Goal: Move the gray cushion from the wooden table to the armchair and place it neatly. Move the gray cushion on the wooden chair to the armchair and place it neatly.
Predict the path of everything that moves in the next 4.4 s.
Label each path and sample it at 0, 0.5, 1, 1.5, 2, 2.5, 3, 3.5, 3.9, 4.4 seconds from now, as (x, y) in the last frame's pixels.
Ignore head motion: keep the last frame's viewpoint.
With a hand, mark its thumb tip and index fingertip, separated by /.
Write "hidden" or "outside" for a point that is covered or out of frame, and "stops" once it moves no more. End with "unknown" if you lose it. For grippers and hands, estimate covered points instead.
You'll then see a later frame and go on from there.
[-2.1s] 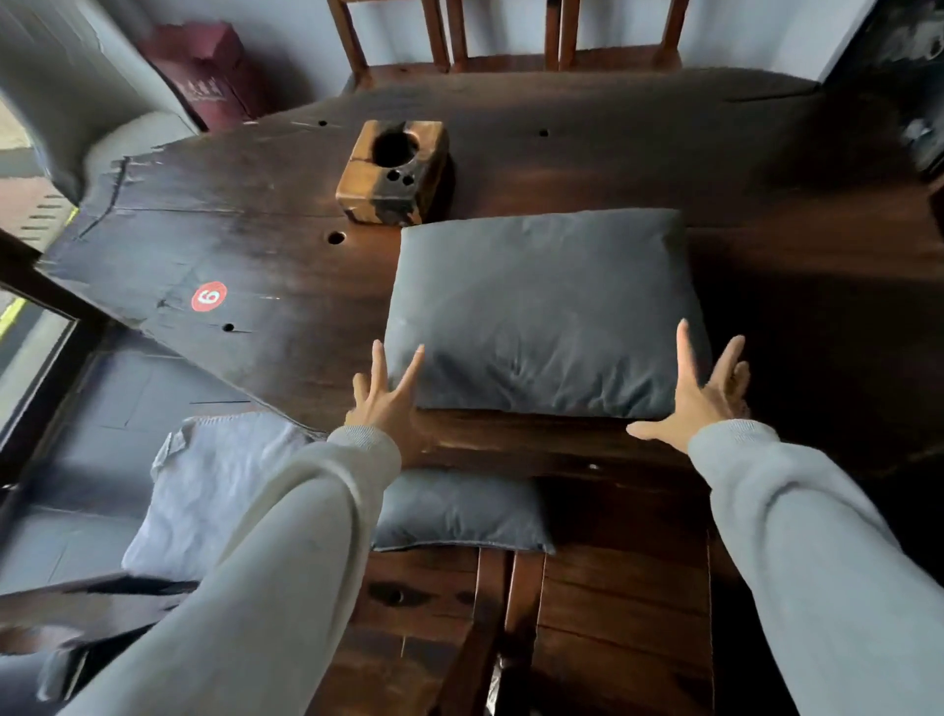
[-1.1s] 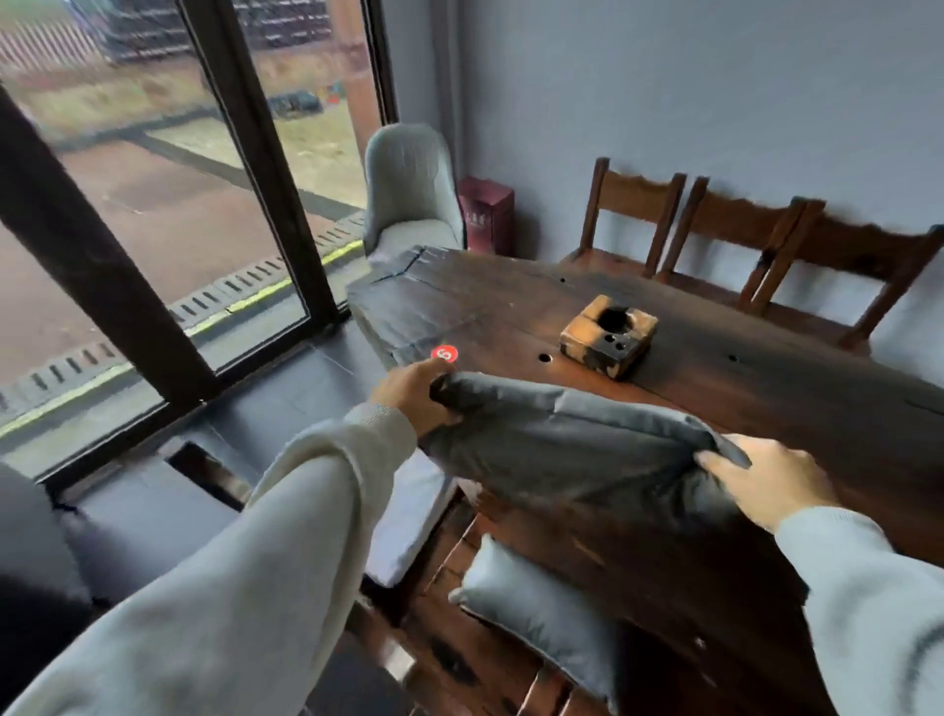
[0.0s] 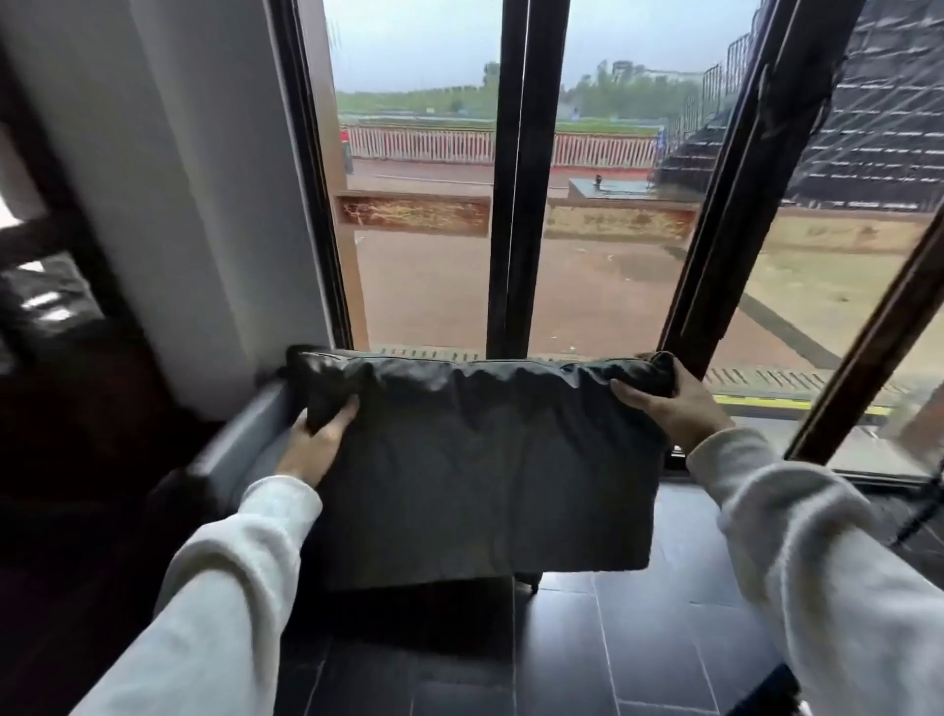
large gray cushion: (484, 469) (419, 361) (430, 368) (452, 389) (459, 396) stops
left hand: (357, 397)/(352, 406) (333, 293)/(310, 313) (366, 319)/(358, 331) (402, 354)/(401, 360) (415, 368)/(401, 367) (479, 340)/(474, 332) (646, 392)/(655, 358) outside outside outside
right hand: (605, 384)/(626, 372) (498, 303)/(516, 311) (484, 330)/(500, 334) (494, 364)/(505, 372) (492, 370)/(517, 366) (500, 345)/(523, 341) (678, 421)/(750, 428) outside outside unknown

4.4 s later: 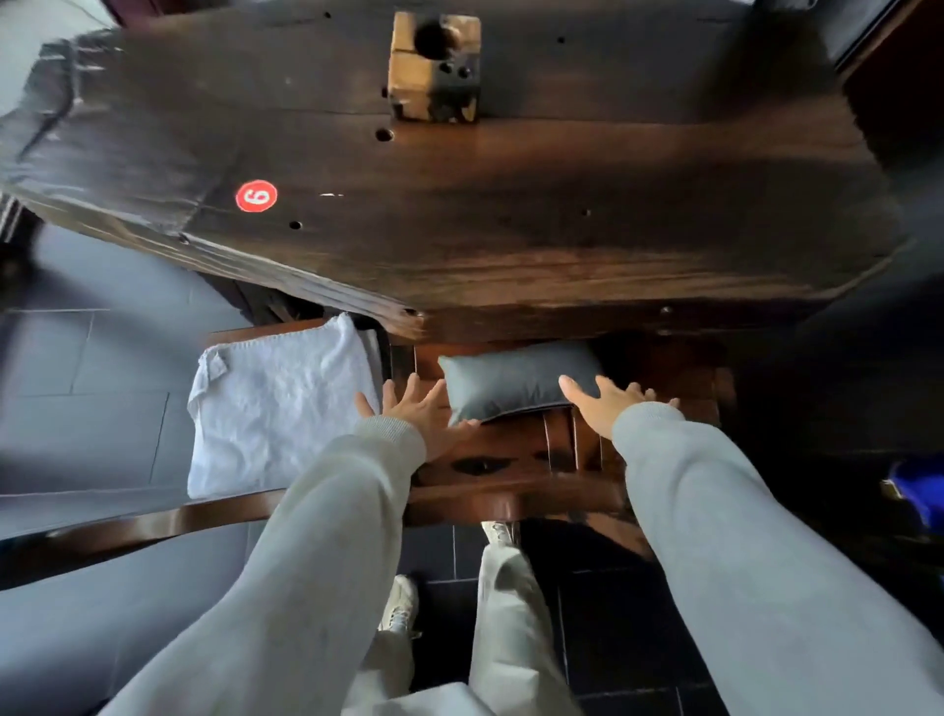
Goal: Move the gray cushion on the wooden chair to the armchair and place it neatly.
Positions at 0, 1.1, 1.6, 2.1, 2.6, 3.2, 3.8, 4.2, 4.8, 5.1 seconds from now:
small oblong gray cushion: (519, 379) (508, 400) (336, 348) hidden hidden hidden outside outside outside outside
left hand: (479, 417)/(444, 373) (453, 388)/(419, 406) (205, 361)/(141, 377) unknown
right hand: (563, 380)/(603, 375) (548, 369)/(581, 380) (401, 296)/(461, 281) unknown

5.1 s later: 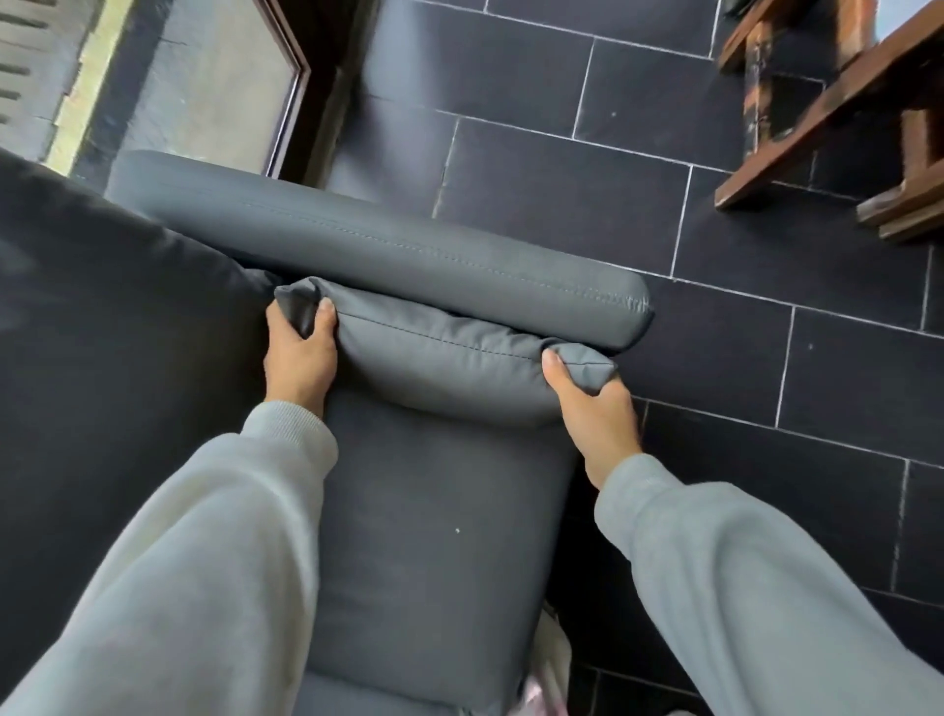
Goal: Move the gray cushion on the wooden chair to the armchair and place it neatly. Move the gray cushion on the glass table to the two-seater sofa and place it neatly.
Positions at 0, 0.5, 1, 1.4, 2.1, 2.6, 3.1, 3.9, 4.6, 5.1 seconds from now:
small oblong gray cushion: (443, 359) (453, 376) stops
left hand: (329, 296)/(310, 296) (681, 318)/(593, 209) unknown
right hand: (543, 356)/(561, 369) (811, 381)/(862, 293) unknown

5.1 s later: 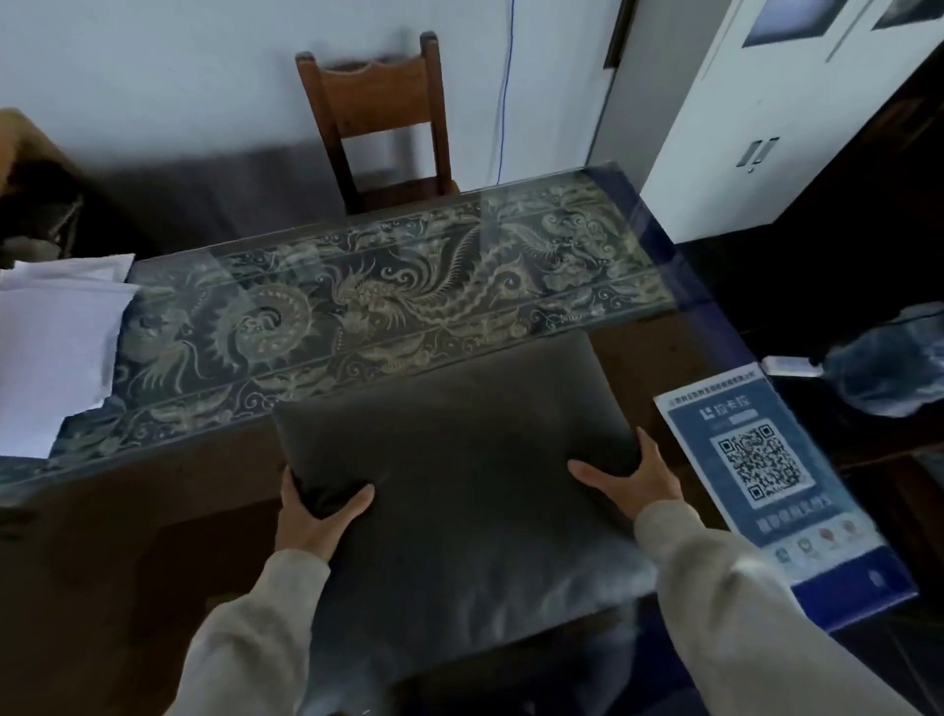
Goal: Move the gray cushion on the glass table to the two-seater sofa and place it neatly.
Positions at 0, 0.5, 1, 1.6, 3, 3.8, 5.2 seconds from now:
large gray cushion: (465, 509) (624, 650) outside hidden hidden hidden hidden
left hand: (374, 491)/(293, 466) (529, 554)/(469, 479) outside unknown
right hand: (568, 469)/(636, 435) (818, 699)/(883, 707) unknown

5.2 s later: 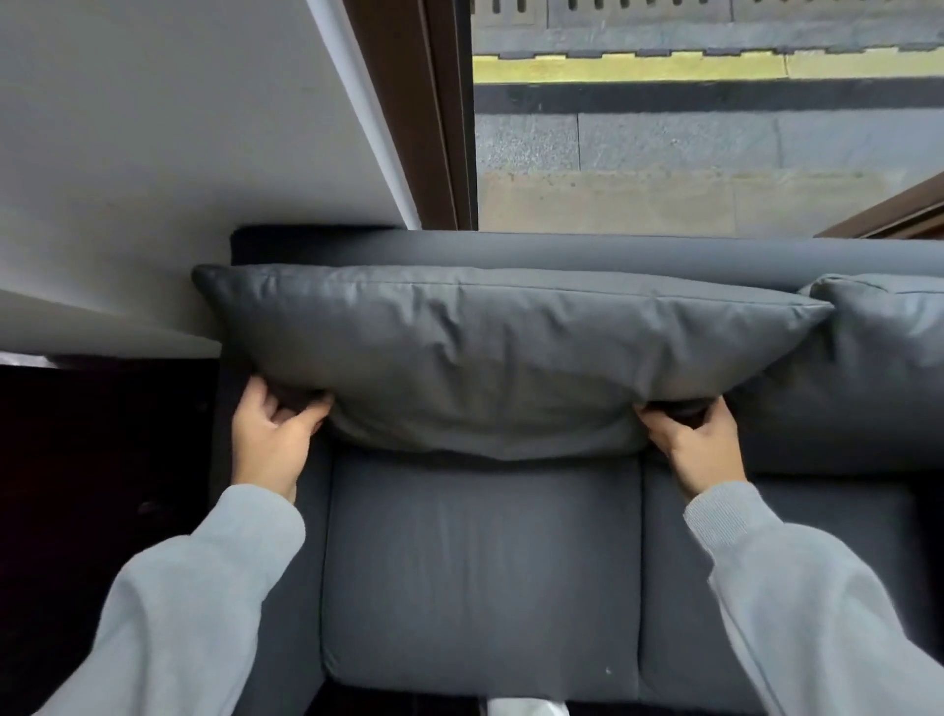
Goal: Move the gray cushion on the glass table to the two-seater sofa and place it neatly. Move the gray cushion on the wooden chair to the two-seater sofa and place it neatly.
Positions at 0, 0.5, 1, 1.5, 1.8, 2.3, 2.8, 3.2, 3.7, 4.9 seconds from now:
left hand: (329, 403)/(304, 366) (421, 394)/(375, 320) (326, 538)/(264, 448) unknown
right hand: (632, 410)/(659, 389) (593, 382)/(729, 334) (431, 501)/(483, 397) unknown

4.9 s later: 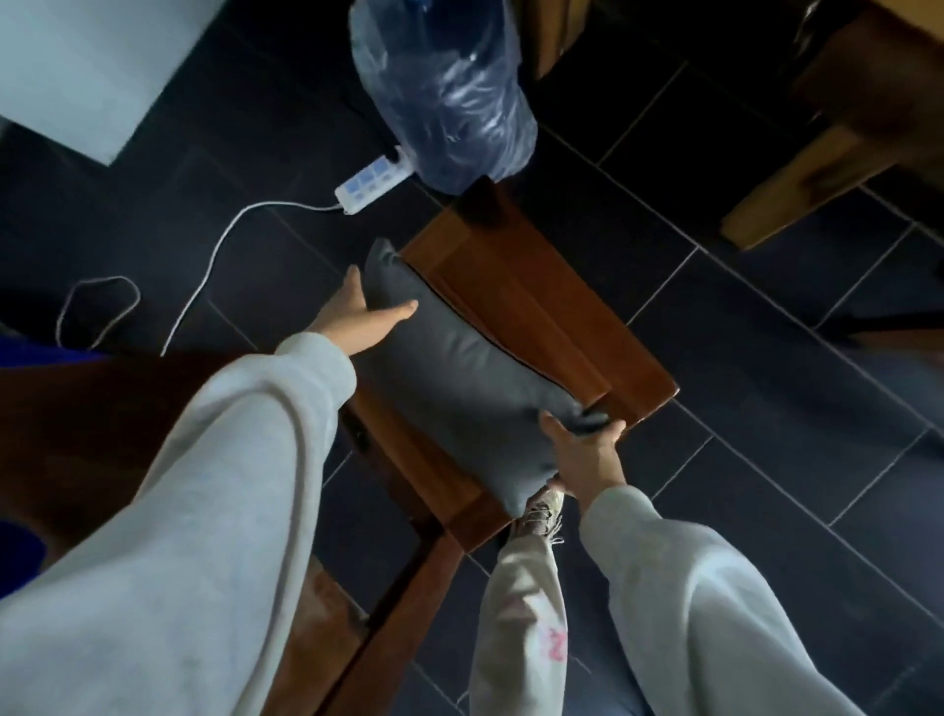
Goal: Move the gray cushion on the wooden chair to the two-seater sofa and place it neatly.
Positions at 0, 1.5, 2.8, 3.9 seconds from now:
small oblong gray cushion: (460, 381) hidden hidden outside

